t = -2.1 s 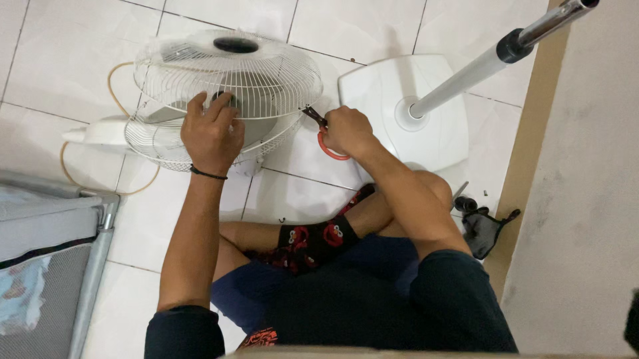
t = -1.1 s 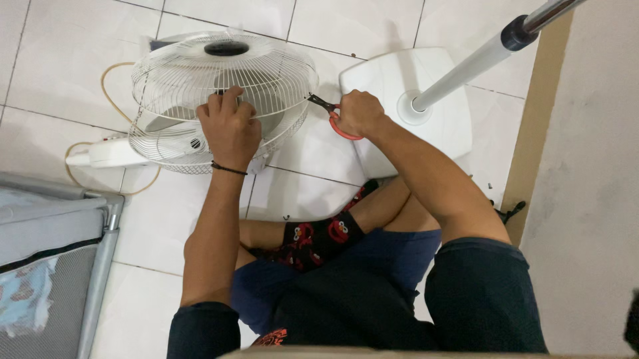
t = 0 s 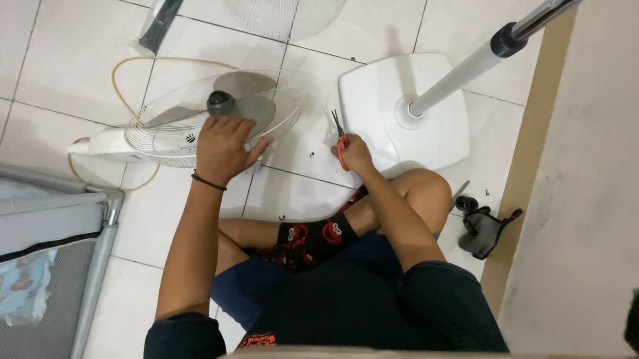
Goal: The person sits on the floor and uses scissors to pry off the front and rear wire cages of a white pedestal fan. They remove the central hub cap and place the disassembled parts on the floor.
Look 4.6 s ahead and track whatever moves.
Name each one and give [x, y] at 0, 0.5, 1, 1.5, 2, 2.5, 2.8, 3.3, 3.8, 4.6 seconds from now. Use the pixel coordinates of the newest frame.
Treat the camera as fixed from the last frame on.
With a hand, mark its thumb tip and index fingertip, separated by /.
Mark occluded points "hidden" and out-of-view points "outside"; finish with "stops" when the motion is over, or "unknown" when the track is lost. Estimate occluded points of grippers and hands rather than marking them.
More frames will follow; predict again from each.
white wire front fan grille: [287, 12] [287, 12] [287, 12] [287, 12] [287, 12] outside outside outside outside outside
red-handled scissors: [341, 142] [325, 153] [326, 148] [330, 146] [316, 139] stops
black round hub cap: [251, 11] [251, 11] [251, 11] [251, 11] [251, 11] outside outside outside outside outside
left hand: [266, 135]/[250, 128] [258, 147]/[245, 135] [247, 154]/[234, 139] [241, 170]/[195, 170] [291, 152]/[276, 136] [284, 133]/[267, 119] [289, 135]/[272, 121] [292, 144]/[276, 131] [296, 142]/[279, 131] [295, 139]/[279, 129]
right hand: [332, 150]/[342, 148] [328, 167]/[338, 147] [333, 159]/[335, 142] [335, 142]/[340, 137] [319, 73]/[326, 63] outside [294, 8]/outside [288, 10]/outside [294, 23]/outside outside

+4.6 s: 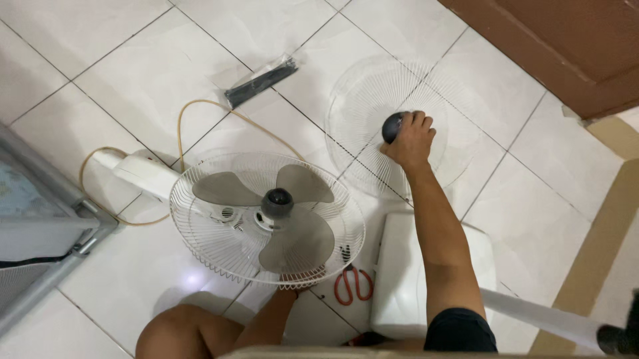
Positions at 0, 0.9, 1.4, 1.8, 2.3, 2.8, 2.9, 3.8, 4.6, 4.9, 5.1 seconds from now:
white wire front fan grille: [397, 128] [184, 338] [129, 290] [229, 281] [243, 289] [222, 286] [221, 289] [182, 306] [165, 308] [173, 307] [179, 299]
white fan base with pole: [429, 279] [429, 279] [429, 279] [437, 290] [507, 273] [536, 285] stops
black round hub cap: [394, 128] outside [107, 340] [236, 340] outside [255, 306] [258, 304] [208, 310] [202, 310] [210, 322] [214, 319]
left hand: [318, 259]/[306, 239] [168, 315]/[184, 285] outside outside/[111, 345] outside/[120, 356] outside/[112, 352] outside outside outside outside outside
right hand: [386, 149]/[406, 116] [301, 272]/[345, 252] [444, 344]/[474, 344] [454, 287]/[481, 282] [542, 261]/[569, 263] [406, 245]/[405, 233] [387, 246]/[383, 233] [401, 286]/[408, 279] [288, 316]/[289, 295] [279, 326]/[278, 324] [316, 314]/[315, 309]

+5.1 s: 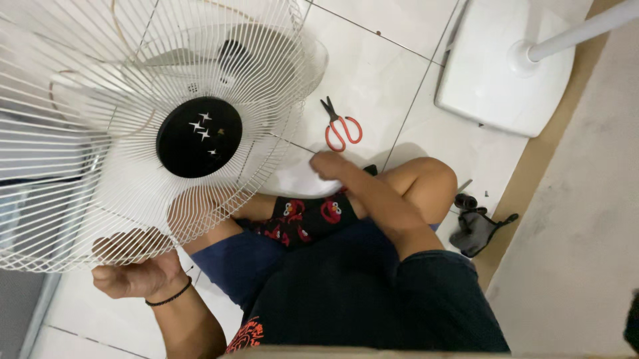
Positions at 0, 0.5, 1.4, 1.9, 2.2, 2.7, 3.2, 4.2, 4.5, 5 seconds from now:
white wire front fan grille: [160, 130] [230, 70] [447, 142] [435, 114] [436, 98] [411, 64] [330, 70] [301, 81] [300, 79] [305, 82]
fan head with blades and rear grille: [220, 70] [220, 70] [220, 70] [220, 70] [221, 79] [184, 59] [101, 41] [127, 37] stops
black round hub cap: [199, 137] [281, 101] [431, 143] [422, 119] [429, 103] [406, 69] [330, 74] [302, 87] stops
left hand: [94, 268]/[111, 235] [169, 192]/[171, 157] [355, 216]/[344, 218] [320, 170]/[294, 142] [266, 116]/[211, 115] [234, 90]/[193, 78] [176, 74]/[121, 85] [259, 128]/[221, 105] [304, 120]/[284, 81] [312, 126]/[294, 86]
right hand: [321, 174]/[318, 170] [446, 145]/[447, 140] [580, 196]/[535, 148] [501, 193]/[489, 151] [485, 179]/[481, 143] [447, 136]/[448, 108] [380, 127]/[374, 99] [363, 131]/[363, 104] stops

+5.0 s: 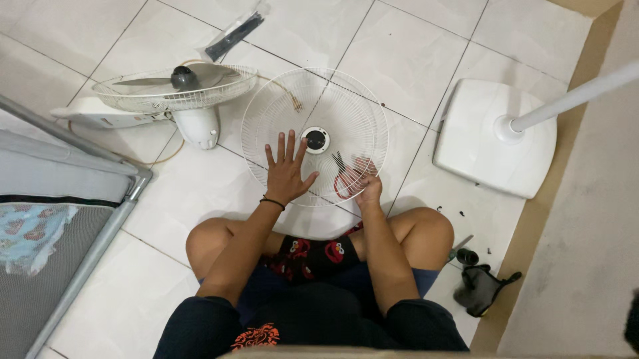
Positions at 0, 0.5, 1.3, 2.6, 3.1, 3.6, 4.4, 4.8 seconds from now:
white wire front fan grille: [315, 137] [314, 136] [274, 134] [278, 135] [284, 137] [292, 141] [302, 142] [301, 145]
red-handled scissors: [344, 177] [344, 177] [344, 177] [347, 182] [346, 190] [305, 166] stops
black round hub cap: [315, 140] [315, 139] [278, 140] [276, 139] [285, 140] [293, 144] [301, 145] [300, 149]
left hand: [317, 173]/[303, 138] [306, 181]/[293, 146] [216, 182]/[219, 177] [213, 172]/[213, 164] [226, 166]/[224, 158] [234, 161]/[228, 153] [241, 160]/[233, 150] [242, 160]/[243, 150]
right hand: [364, 179]/[366, 158] [372, 178]/[372, 156] [367, 168]/[358, 155] [350, 181]/[354, 176] [347, 181]/[346, 184] [302, 167]/[306, 170] stops

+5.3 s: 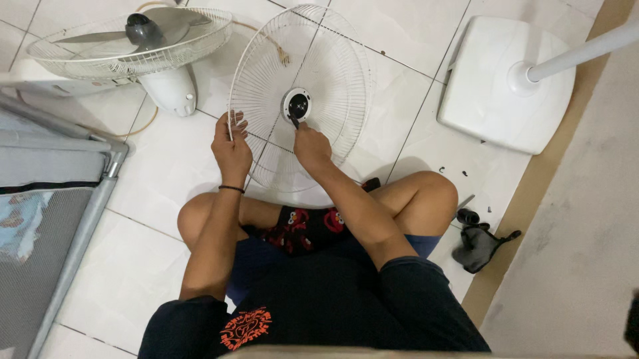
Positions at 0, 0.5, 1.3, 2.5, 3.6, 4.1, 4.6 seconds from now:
white wire front fan grille: [299, 100] [299, 104] [299, 104] [297, 107] [295, 109] [291, 111] [270, 121]
red-handled scissors: [299, 127] [309, 139] [303, 131] [306, 141] [299, 131] [304, 149] [301, 129]
black round hub cap: [298, 105] [298, 109] [299, 109] [297, 111] [293, 114] [292, 115] [274, 127]
left hand: [234, 126]/[233, 111] [227, 124]/[228, 111] [230, 123]/[232, 112] [226, 120]/[227, 108] [227, 126]/[229, 113] [218, 124]/[220, 111] [194, 135]/[199, 123]

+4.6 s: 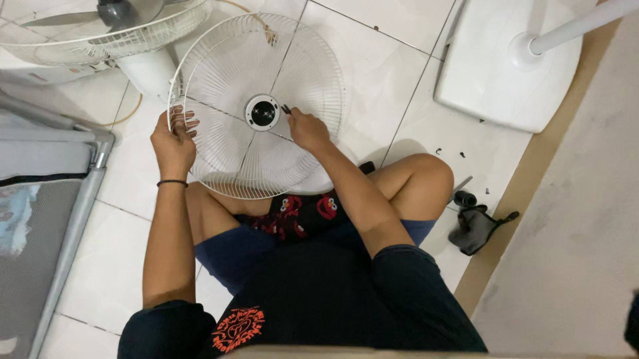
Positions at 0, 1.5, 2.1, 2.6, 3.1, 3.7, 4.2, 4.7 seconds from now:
white wire front fan grille: [258, 107] [260, 108] [259, 100] [271, 108] [280, 119] [285, 122] [285, 125] [276, 123]
red-handled scissors: [292, 115] [340, 120] [354, 127] [354, 135] stops
black round hub cap: [263, 113] [262, 113] [259, 102] [268, 111] [279, 119] hidden hidden [273, 128]
left hand: [178, 124]/[182, 111] [181, 127]/[181, 112] [182, 117]/[180, 99] [202, 129]/[197, 106] [207, 133]/[206, 110] [212, 131]/[210, 106] [215, 131]/[212, 105] [207, 120]/[204, 103]
right hand: [289, 116]/[294, 119] [350, 100]/[345, 103] [359, 116]/[373, 108] [261, 128]/[264, 123] [273, 133]/[273, 131] [272, 132]/[273, 131] [273, 134]/[275, 134] [301, 129]/[290, 121]

